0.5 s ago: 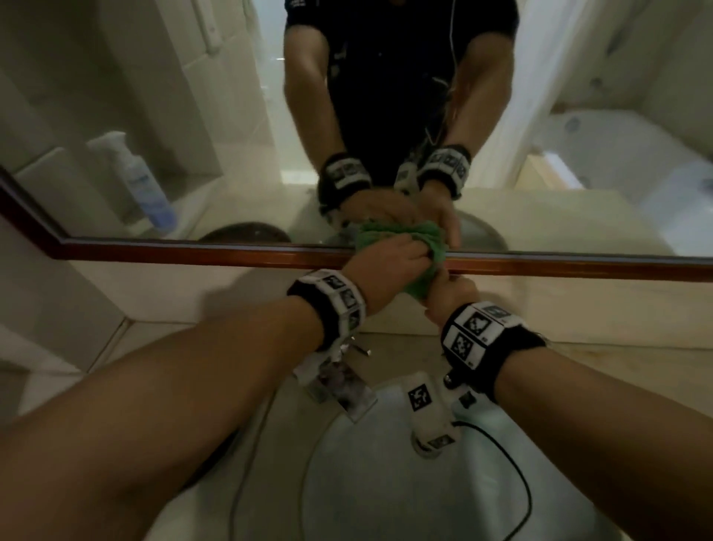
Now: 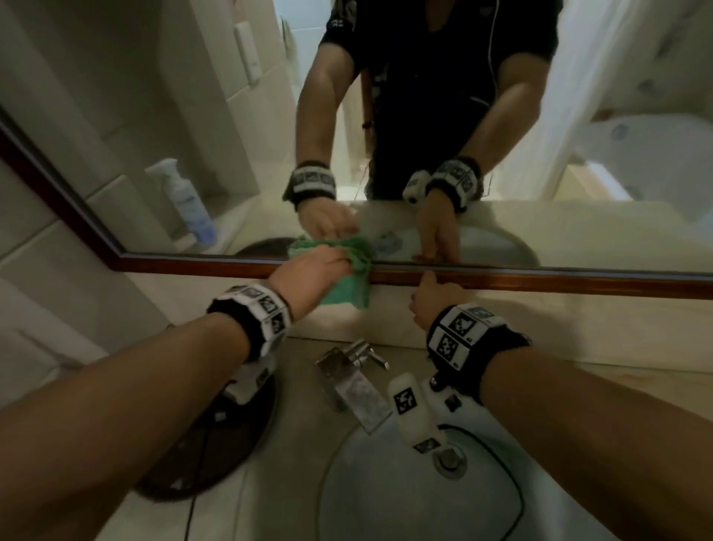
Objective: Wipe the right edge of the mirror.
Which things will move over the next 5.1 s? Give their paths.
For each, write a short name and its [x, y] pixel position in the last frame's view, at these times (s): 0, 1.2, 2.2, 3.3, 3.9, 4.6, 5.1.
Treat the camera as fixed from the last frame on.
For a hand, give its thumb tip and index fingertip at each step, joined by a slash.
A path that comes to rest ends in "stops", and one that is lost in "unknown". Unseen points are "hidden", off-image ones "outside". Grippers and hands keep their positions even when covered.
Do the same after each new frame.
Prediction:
green cleaning cloth: [343, 276] [253, 259] [135, 264] outside outside outside outside
left hand: [333, 285]/[353, 271] [253, 287]/[270, 275] [144, 308]/[138, 271] outside outside outside outside
right hand: [420, 274]/[416, 288] [283, 271]/[299, 276] [145, 278]/[158, 289] [51, 257]/[61, 202] outside outside outside

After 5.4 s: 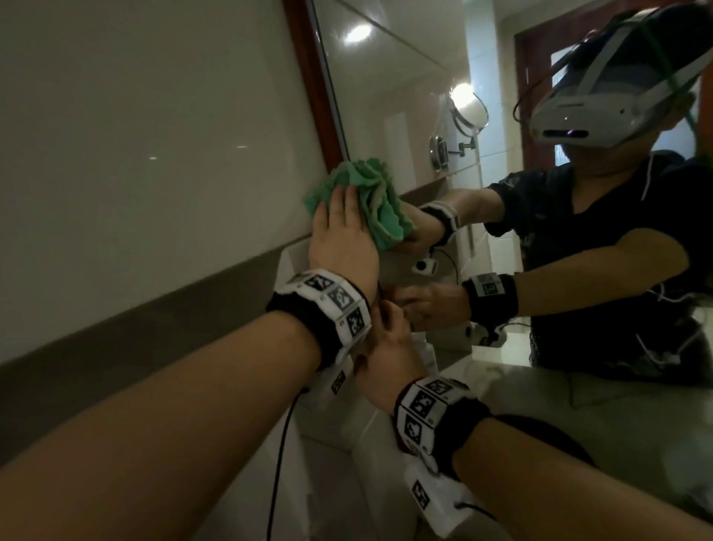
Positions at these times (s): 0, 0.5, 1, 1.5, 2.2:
green cleaning cloth: [361, 201] [396, 351] [404, 406] outside outside
left hand: [372, 230]/[364, 191] [409, 397]/[402, 343] [410, 455]/[415, 415] [447, 506]/[463, 499] outside
right hand: [358, 354]/[370, 295] [389, 416]/[399, 386] [419, 446]/[426, 431] [469, 506]/[467, 514] outside

